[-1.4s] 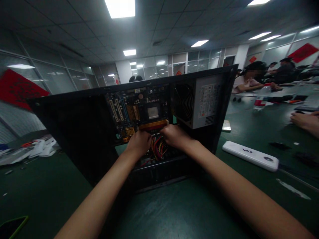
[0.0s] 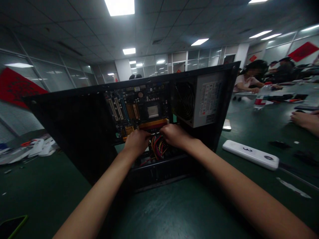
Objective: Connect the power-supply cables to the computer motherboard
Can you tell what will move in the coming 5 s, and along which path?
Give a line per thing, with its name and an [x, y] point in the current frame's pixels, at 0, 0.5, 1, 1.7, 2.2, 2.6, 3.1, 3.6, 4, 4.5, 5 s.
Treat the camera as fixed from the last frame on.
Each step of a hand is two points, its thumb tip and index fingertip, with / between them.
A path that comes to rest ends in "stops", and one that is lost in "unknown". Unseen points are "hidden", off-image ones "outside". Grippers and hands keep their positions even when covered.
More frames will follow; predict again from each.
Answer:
right hand: [167, 136]/[164, 137] [166, 135]/[163, 137] [166, 134]/[164, 137] [163, 137]/[161, 138] [164, 133]/[162, 136] [164, 134]/[163, 137] [167, 135]/[164, 136] [162, 136]/[160, 137] [160, 142]/[156, 143] [164, 142]/[154, 142] [168, 146]/[158, 149]

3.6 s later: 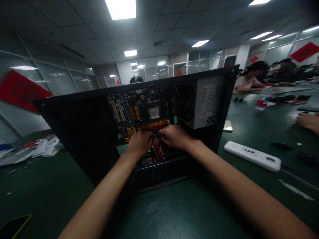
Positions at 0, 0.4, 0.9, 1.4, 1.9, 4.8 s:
black open computer case: [147, 127] [147, 127] [147, 127] [147, 127] [147, 127] [58, 167]
right hand: [163, 137]/[161, 138] [161, 143]/[158, 145] [165, 143]/[156, 143] [169, 147]/[159, 150] [166, 149]/[158, 148] [119, 197]/[120, 162]

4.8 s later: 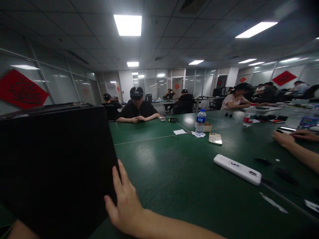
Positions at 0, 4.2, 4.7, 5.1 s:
black open computer case: [57, 169] [137, 145] stops
multicolored power cable bundle with black connector: hidden [142, 161] [141, 159] [135, 153]

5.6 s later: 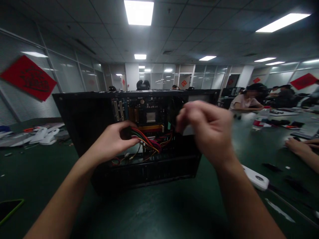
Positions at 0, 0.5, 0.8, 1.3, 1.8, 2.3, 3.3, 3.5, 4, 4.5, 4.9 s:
multicolored power cable bundle with black connector: [142, 137] [154, 131] [151, 128] [150, 129] [149, 129] [150, 131] [144, 135] [144, 133] [144, 132] stops
left hand: [141, 139]/[139, 130] [150, 144]/[151, 123] [148, 140]/[148, 119] [149, 140]/[148, 120] [144, 142]/[146, 120] [144, 141]/[146, 120] [146, 144]/[150, 126] [147, 142]/[148, 124] [145, 139]/[142, 123] [145, 141]/[146, 124] [143, 141]/[147, 122]
right hand: [186, 112]/[181, 127] [145, 136]/[153, 141] [143, 133]/[144, 132] [143, 134]/[137, 126] [144, 134]/[136, 127] [145, 138]/[136, 124] [139, 139]/[141, 114] [142, 137]/[138, 118] [144, 139]/[143, 137] [140, 139]/[146, 143] [139, 139]/[145, 142]

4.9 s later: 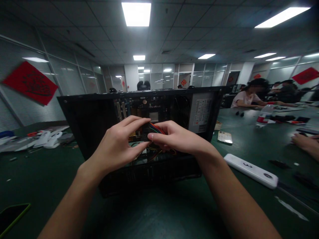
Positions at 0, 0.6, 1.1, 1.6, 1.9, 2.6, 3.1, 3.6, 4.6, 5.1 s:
multicolored power cable bundle with black connector: [151, 129] [148, 130] [149, 129] [147, 127] [146, 127] [149, 133] [152, 135] [154, 134] [154, 146] [155, 148]
left hand: [148, 141]/[151, 121] [147, 142]/[148, 123] [149, 141]/[148, 120] [154, 145]/[149, 119] [152, 144]/[147, 120] [148, 136]/[137, 118] [147, 134]/[142, 125] [143, 134]/[145, 126] [146, 140]/[149, 137] [148, 144]/[151, 143]
right hand: [145, 139]/[151, 142] [143, 140]/[147, 143] [143, 140]/[148, 143] [142, 138]/[148, 143] [139, 135]/[146, 142] [147, 118]/[149, 137] [148, 124]/[145, 116] [162, 120]/[148, 114] [159, 142]/[159, 141] [160, 145]/[158, 144]

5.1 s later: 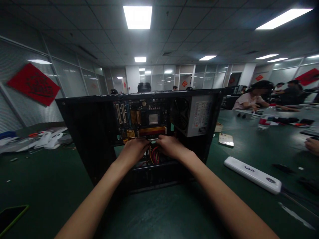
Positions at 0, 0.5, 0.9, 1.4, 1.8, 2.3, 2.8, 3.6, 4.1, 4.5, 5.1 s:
right hand: [160, 147]/[158, 146] [158, 147]/[156, 144] [158, 147]/[156, 145] [159, 145]/[156, 141] [160, 143]/[157, 141] stops

